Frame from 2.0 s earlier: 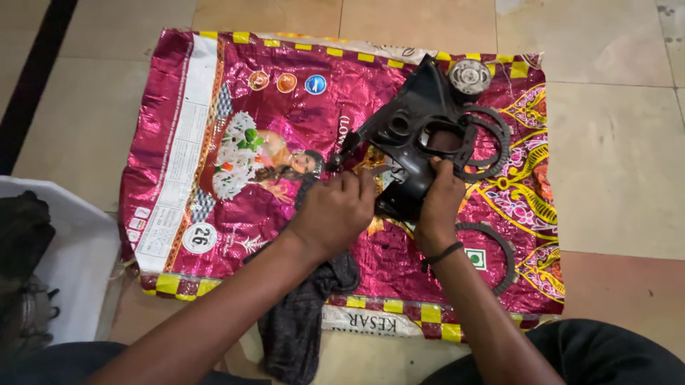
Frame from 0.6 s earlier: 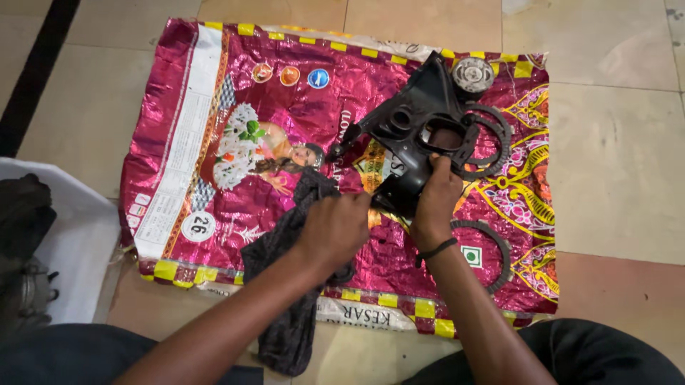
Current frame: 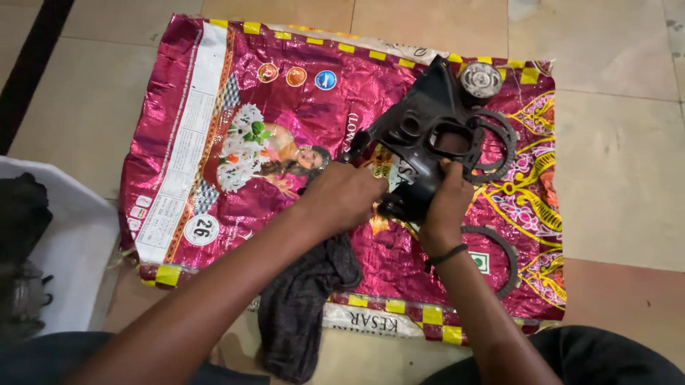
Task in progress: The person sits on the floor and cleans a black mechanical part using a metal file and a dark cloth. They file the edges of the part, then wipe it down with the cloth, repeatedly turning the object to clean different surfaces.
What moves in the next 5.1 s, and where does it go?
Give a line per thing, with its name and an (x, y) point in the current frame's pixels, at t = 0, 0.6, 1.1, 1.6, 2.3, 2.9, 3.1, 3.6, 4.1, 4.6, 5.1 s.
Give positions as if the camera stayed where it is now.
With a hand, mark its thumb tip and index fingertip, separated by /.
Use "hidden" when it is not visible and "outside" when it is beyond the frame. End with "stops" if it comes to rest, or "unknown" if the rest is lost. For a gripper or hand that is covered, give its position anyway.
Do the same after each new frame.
flat metal file: (385, 197) (382, 196) (384, 199) (384, 199) (384, 226) (333, 207) (316, 201) (309, 172) hidden hidden hidden
dark cloth: (303, 284) (303, 284) (303, 284) (303, 284) (303, 284) (302, 310) (300, 308) (333, 281) (344, 318) (376, 278) (392, 277)
left hand: (368, 201)/(371, 195) (353, 197)/(359, 195) (364, 200)/(370, 198) (357, 192)/(364, 194) (357, 228)/(356, 226) (321, 225)/(312, 215) (326, 220)/(314, 216) (301, 188)/(293, 163) (353, 222)/(372, 178) (363, 227)/(373, 229) (392, 201)/(402, 193)
right hand: (453, 161)/(435, 164) (446, 162)/(430, 173) (446, 163)/(429, 169) (444, 161)/(427, 171) (442, 161)/(427, 171) (334, 267)/(332, 225) (342, 241)/(349, 228) (386, 228)/(387, 217) (368, 253)/(368, 212) (376, 258)/(378, 226) (433, 193)/(453, 169)

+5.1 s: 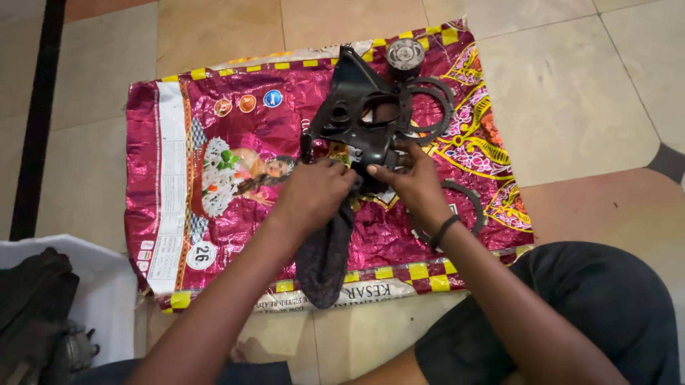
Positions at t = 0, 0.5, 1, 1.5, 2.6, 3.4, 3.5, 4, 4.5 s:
flat metal file: hidden (281, 163) (240, 242) hidden (245, 245) stops
dark cloth: (325, 246) (319, 229) (316, 230) (320, 236) (318, 207) (320, 214) (317, 214) (325, 244) (327, 242)
left hand: (339, 187)/(347, 177) (290, 187)/(295, 178) (265, 205)/(266, 211) (311, 185)/(307, 179) (371, 208)/(371, 195) (391, 216)/(393, 200) (386, 215)/(389, 201) (342, 178)/(339, 169) (334, 190)/(339, 169)
right hand: (371, 169)/(388, 143) (372, 168)/(387, 141) (375, 160)/(378, 146) (375, 159)/(379, 143) (371, 158)/(376, 141) (367, 155)/(374, 139) (368, 157)/(373, 142) (372, 159)/(398, 140) (371, 186)/(370, 178)

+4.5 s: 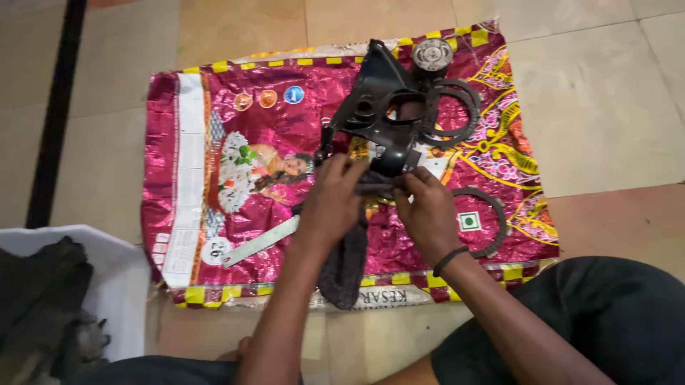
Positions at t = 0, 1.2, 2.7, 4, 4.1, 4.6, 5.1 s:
dark cloth: (347, 244) (345, 252) (349, 253) (348, 256) (351, 259) (339, 255) (329, 231)
left hand: (357, 191)/(363, 170) (394, 195)/(381, 169) (379, 176)/(370, 173) (372, 177)/(364, 169) (376, 180)/(374, 176) (345, 194)/(349, 183) (379, 192)/(375, 184)
right hand: (394, 189)/(394, 181) (417, 186)/(431, 194) (397, 186)/(396, 177) (393, 190)/(392, 171) (397, 189)/(395, 173) (408, 176)/(400, 179) (403, 166)/(398, 180)

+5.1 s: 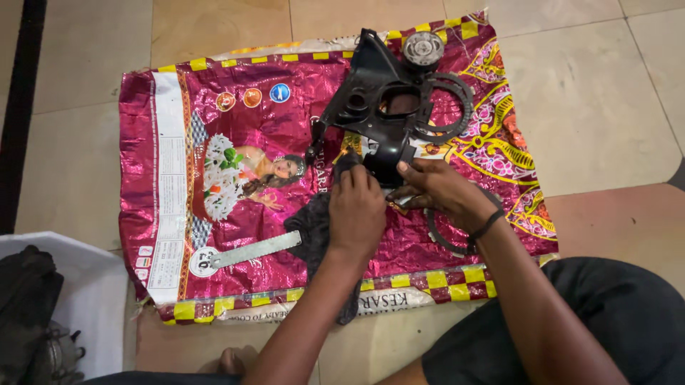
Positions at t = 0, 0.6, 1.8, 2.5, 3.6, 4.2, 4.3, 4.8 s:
black mechanical housing part: (378, 109) (376, 110) (356, 124) (347, 118) (355, 135) (332, 133) stops
dark cloth: (323, 233) (340, 261) (376, 215) (371, 225) (415, 216) (393, 219) (403, 226) (380, 208)
left hand: (375, 192)/(370, 184) (374, 194)/(373, 191) (405, 147)/(380, 157) (375, 147)/(367, 158) (402, 197)/(373, 177) (388, 191)/(398, 181) (389, 187)/(395, 170) (329, 186)/(288, 147)
right hand: (399, 165)/(393, 179) (400, 163)/(399, 177) (423, 135)/(400, 159) (412, 147)/(392, 173) (428, 183)/(415, 183) (398, 199)/(390, 198) (413, 197)/(407, 190) (386, 176)/(387, 139)

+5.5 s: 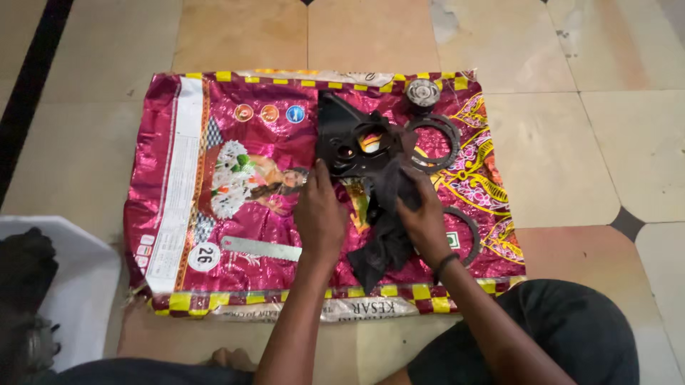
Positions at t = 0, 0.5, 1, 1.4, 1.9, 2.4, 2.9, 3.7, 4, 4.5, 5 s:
black mechanical housing part: (355, 148) (357, 152) (359, 166) (354, 158) (348, 153) (353, 148) (354, 143) (370, 144) (344, 148) (357, 147) (346, 154)
dark cloth: (387, 222) (388, 221) (400, 237) (389, 235) (409, 218) (386, 229) (401, 225) (401, 221) (394, 224) (388, 220) (395, 217)
left hand: (333, 202)/(316, 162) (334, 200)/(320, 160) (331, 199)/(303, 159) (363, 203)/(354, 191) (350, 191)/(339, 179) (364, 193)/(353, 185) (358, 185)/(342, 174) (375, 192)/(359, 183) (354, 188)/(340, 181) (371, 193)/(355, 186) (352, 190)/(338, 181)
right hand: (395, 200)/(403, 173) (400, 163)/(408, 174) (416, 201)/(409, 179) (391, 195)/(383, 193) (432, 171)/(424, 170) (400, 180)/(399, 188) (416, 191)/(405, 180) (421, 172)/(425, 164) (405, 188)/(396, 177) (395, 174)/(394, 168) (414, 176)/(409, 174)

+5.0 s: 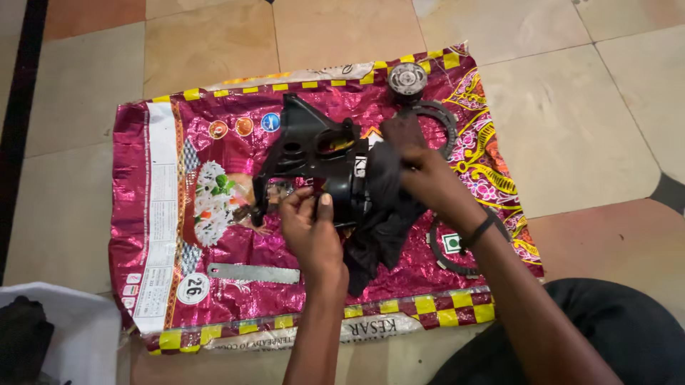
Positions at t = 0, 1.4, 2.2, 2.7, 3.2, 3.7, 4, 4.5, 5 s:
black mechanical housing part: (314, 160) (332, 158) (318, 152) (306, 160) (293, 172) (293, 168) (300, 167) stops
dark cloth: (382, 219) (381, 228) (371, 229) (391, 220) (362, 215) (366, 234) (370, 226) (397, 212) (399, 229)
left hand: (327, 198)/(311, 190) (329, 201)/(313, 188) (339, 199)/(319, 188) (317, 188)/(300, 181) (328, 190)/(316, 186) (320, 188)/(304, 184) (333, 189)/(316, 184) (323, 186)/(307, 177) (372, 205)/(386, 213)
right hand: (398, 172)/(393, 170) (392, 176)/(393, 173) (367, 191)/(360, 184) (403, 170)/(396, 180) (369, 182)/(379, 189) (362, 198)/(359, 183) (374, 182)/(381, 186) (435, 151)/(419, 160) (402, 211)/(394, 192)

